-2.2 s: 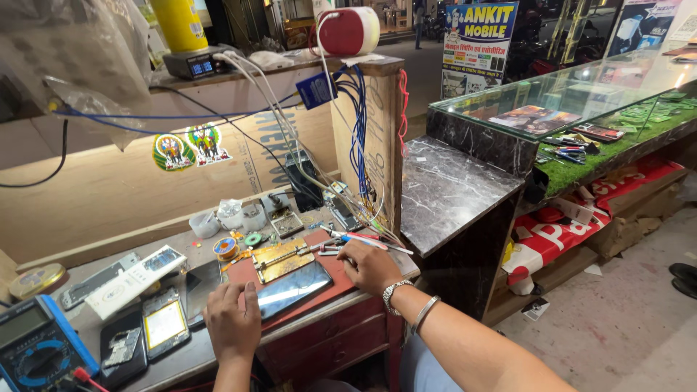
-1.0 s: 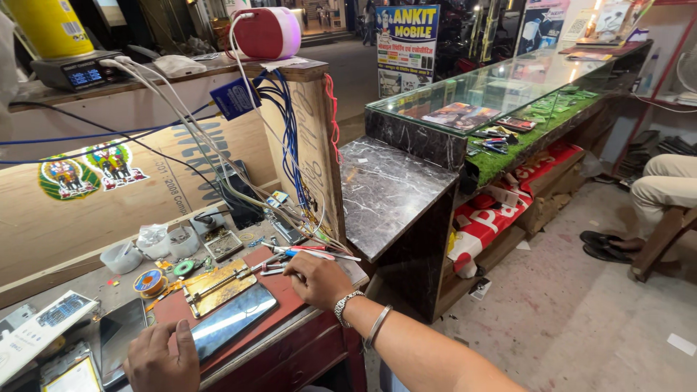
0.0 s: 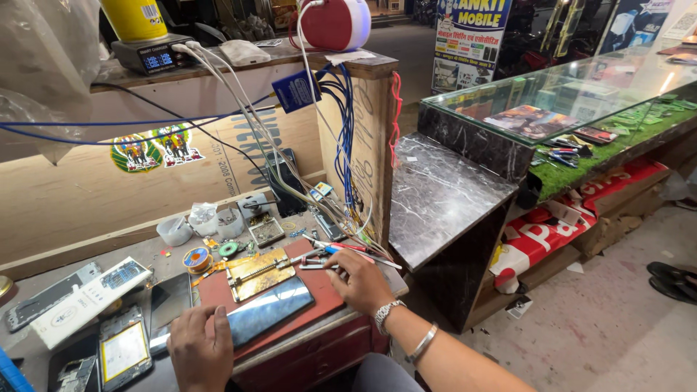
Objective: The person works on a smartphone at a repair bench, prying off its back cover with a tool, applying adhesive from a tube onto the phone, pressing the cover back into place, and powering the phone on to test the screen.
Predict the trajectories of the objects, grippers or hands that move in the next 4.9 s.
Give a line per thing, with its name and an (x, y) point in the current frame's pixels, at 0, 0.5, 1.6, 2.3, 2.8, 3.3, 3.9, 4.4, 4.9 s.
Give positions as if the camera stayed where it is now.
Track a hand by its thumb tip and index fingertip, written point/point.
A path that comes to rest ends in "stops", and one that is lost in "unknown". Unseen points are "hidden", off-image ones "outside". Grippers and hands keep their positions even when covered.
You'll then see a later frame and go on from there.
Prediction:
black smartphone: (268, 310) (268, 310) (268, 310) (268, 310) (268, 310) (264, 321) (264, 319) (265, 316) (244, 301)
green phone back cover: hidden hidden hidden hidden hidden hidden hidden (262, 309) (250, 293)
left hand: (222, 311)/(215, 311) (227, 318)/(222, 317) (217, 322)/(211, 317) (219, 322)/(207, 315) (245, 337)/(213, 311) (256, 357)/(217, 313) (253, 356)/(218, 311) (246, 341)/(197, 308) (275, 304)/(250, 289)
right hand: (327, 273)/(328, 268) (332, 280)/(333, 274) (332, 283)/(331, 277) (331, 289)/(329, 283) (326, 302)/(325, 288) (302, 327)/(286, 284) (292, 330)/(274, 289) (293, 312)/(287, 295) (272, 322)/(274, 305)

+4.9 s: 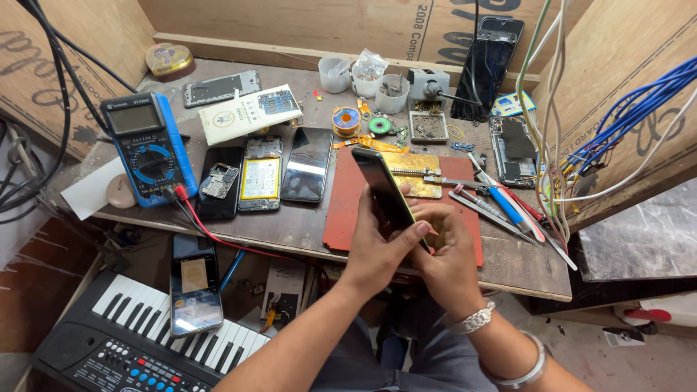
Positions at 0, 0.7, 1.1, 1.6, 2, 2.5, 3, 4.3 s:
black smartphone: (389, 197) (390, 200) (391, 201) (388, 201) (388, 203) (387, 204) (387, 203) (360, 205)
green phone back cover: (399, 193) (396, 196) (397, 196) (396, 196) (397, 198) (393, 198) (392, 198) (365, 204)
left hand: (423, 225)/(400, 188) (411, 229)/(404, 194) (412, 229)/(405, 193) (412, 230)/(406, 191) (412, 232)/(406, 192) (409, 233)/(401, 185) (406, 232)/(392, 176) (355, 216)/(393, 182)
right hand: (406, 234)/(416, 218) (410, 238)/(416, 196) (414, 240)/(420, 195) (416, 245)/(419, 198) (414, 244)/(421, 197) (411, 244)/(420, 198) (412, 243)/(420, 198) (382, 278)/(391, 236)

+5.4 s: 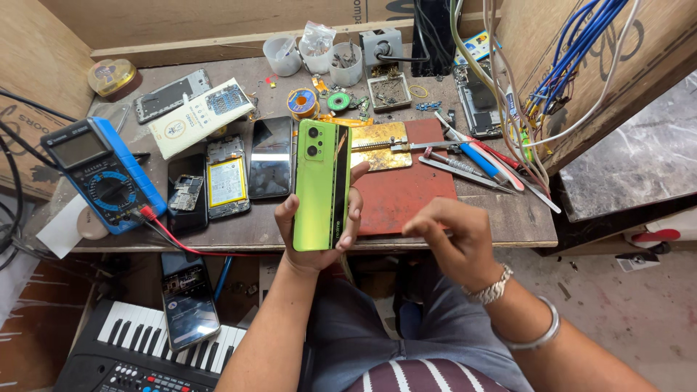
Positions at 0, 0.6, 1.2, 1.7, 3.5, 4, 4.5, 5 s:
black smartphone: (321, 185) (313, 182) (308, 173) (320, 160) hidden hidden (626, 130) outside
green phone back cover: (321, 185) (313, 182) (310, 171) (321, 158) hidden hidden (629, 150) hidden
left hand: (288, 196)/(362, 166) (274, 194)/(354, 164) (317, 186)/(321, 147) (341, 167)/(329, 135) unknown
right hand: (417, 219)/(411, 225) (406, 209)/(403, 200) (407, 207)/(411, 199) (431, 216)/(428, 207) outside outside outside outside

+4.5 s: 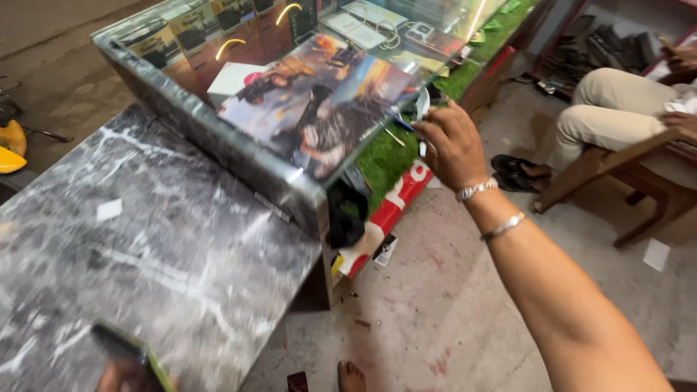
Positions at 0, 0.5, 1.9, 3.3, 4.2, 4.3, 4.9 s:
black smartphone: (133, 357) outside outside hidden hidden hidden hidden
T-7000 adhesive tube: (423, 114) outside hidden outside outside outside hidden
left hand: (186, 391)/(107, 345) outside outside unknown
right hand: (431, 138)/(421, 125) outside outside outside unknown

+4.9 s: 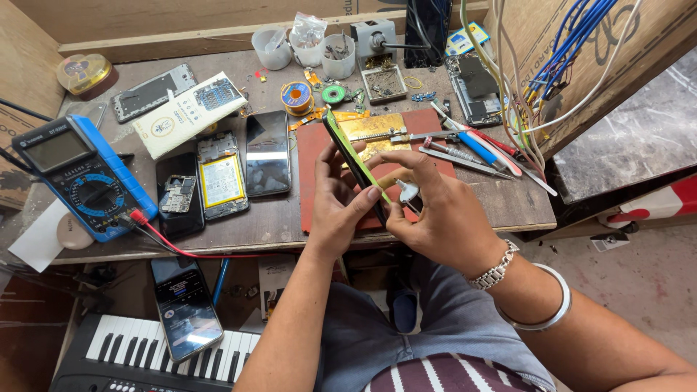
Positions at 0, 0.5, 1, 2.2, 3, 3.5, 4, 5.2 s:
black smartphone: (355, 170) (333, 169) (338, 178) (345, 181) (332, 185) (342, 170) (327, 163) (328, 161)
green phone back cover: (359, 164) (338, 165) (343, 172) (351, 177) (361, 164) (431, 125) (431, 160) (386, 170)
T-7000 adhesive tube: (411, 197) (422, 207) (416, 211) (429, 229) (441, 224) (492, 209) (468, 189) (486, 161)
left hand: (376, 191)/(343, 137) (332, 186)/(351, 155) (338, 203)/(361, 160) (341, 205)/(358, 164) (334, 204)/(362, 169) (313, 189)/(357, 152) (290, 175)/(336, 138) (291, 170)/(338, 137)
right hand: (390, 203)/(389, 151) (382, 229)/(391, 167) (380, 226)/(381, 172) (387, 192)/(374, 174) (405, 188)/(391, 174) (470, 168)/(461, 147) (444, 183)/(442, 164) (500, 142)/(477, 141)

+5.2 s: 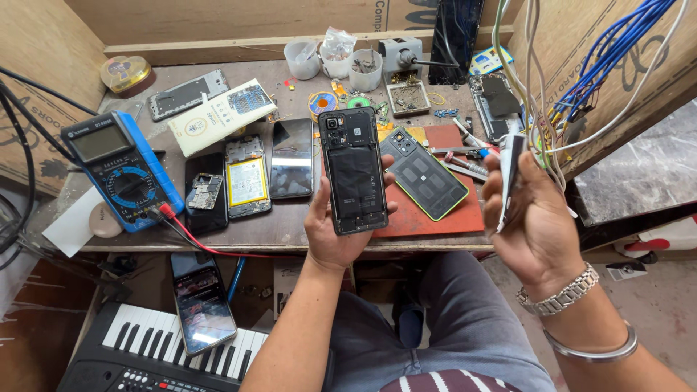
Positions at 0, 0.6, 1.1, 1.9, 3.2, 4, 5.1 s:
black smartphone: (353, 170) (366, 174) stops
T-7000 adhesive tube: (509, 180) (440, 152) (405, 154) (400, 156) (396, 144) (400, 136) (415, 135)
left hand: (317, 176)/(364, 147) (334, 175)/(381, 157) stops
right hand: (524, 161)/(501, 159) (441, 167)/(448, 144) (411, 164)/(417, 149) (407, 163)/(415, 156) (408, 154)/(416, 147) (413, 146)/(422, 141) (423, 144)/(429, 136)

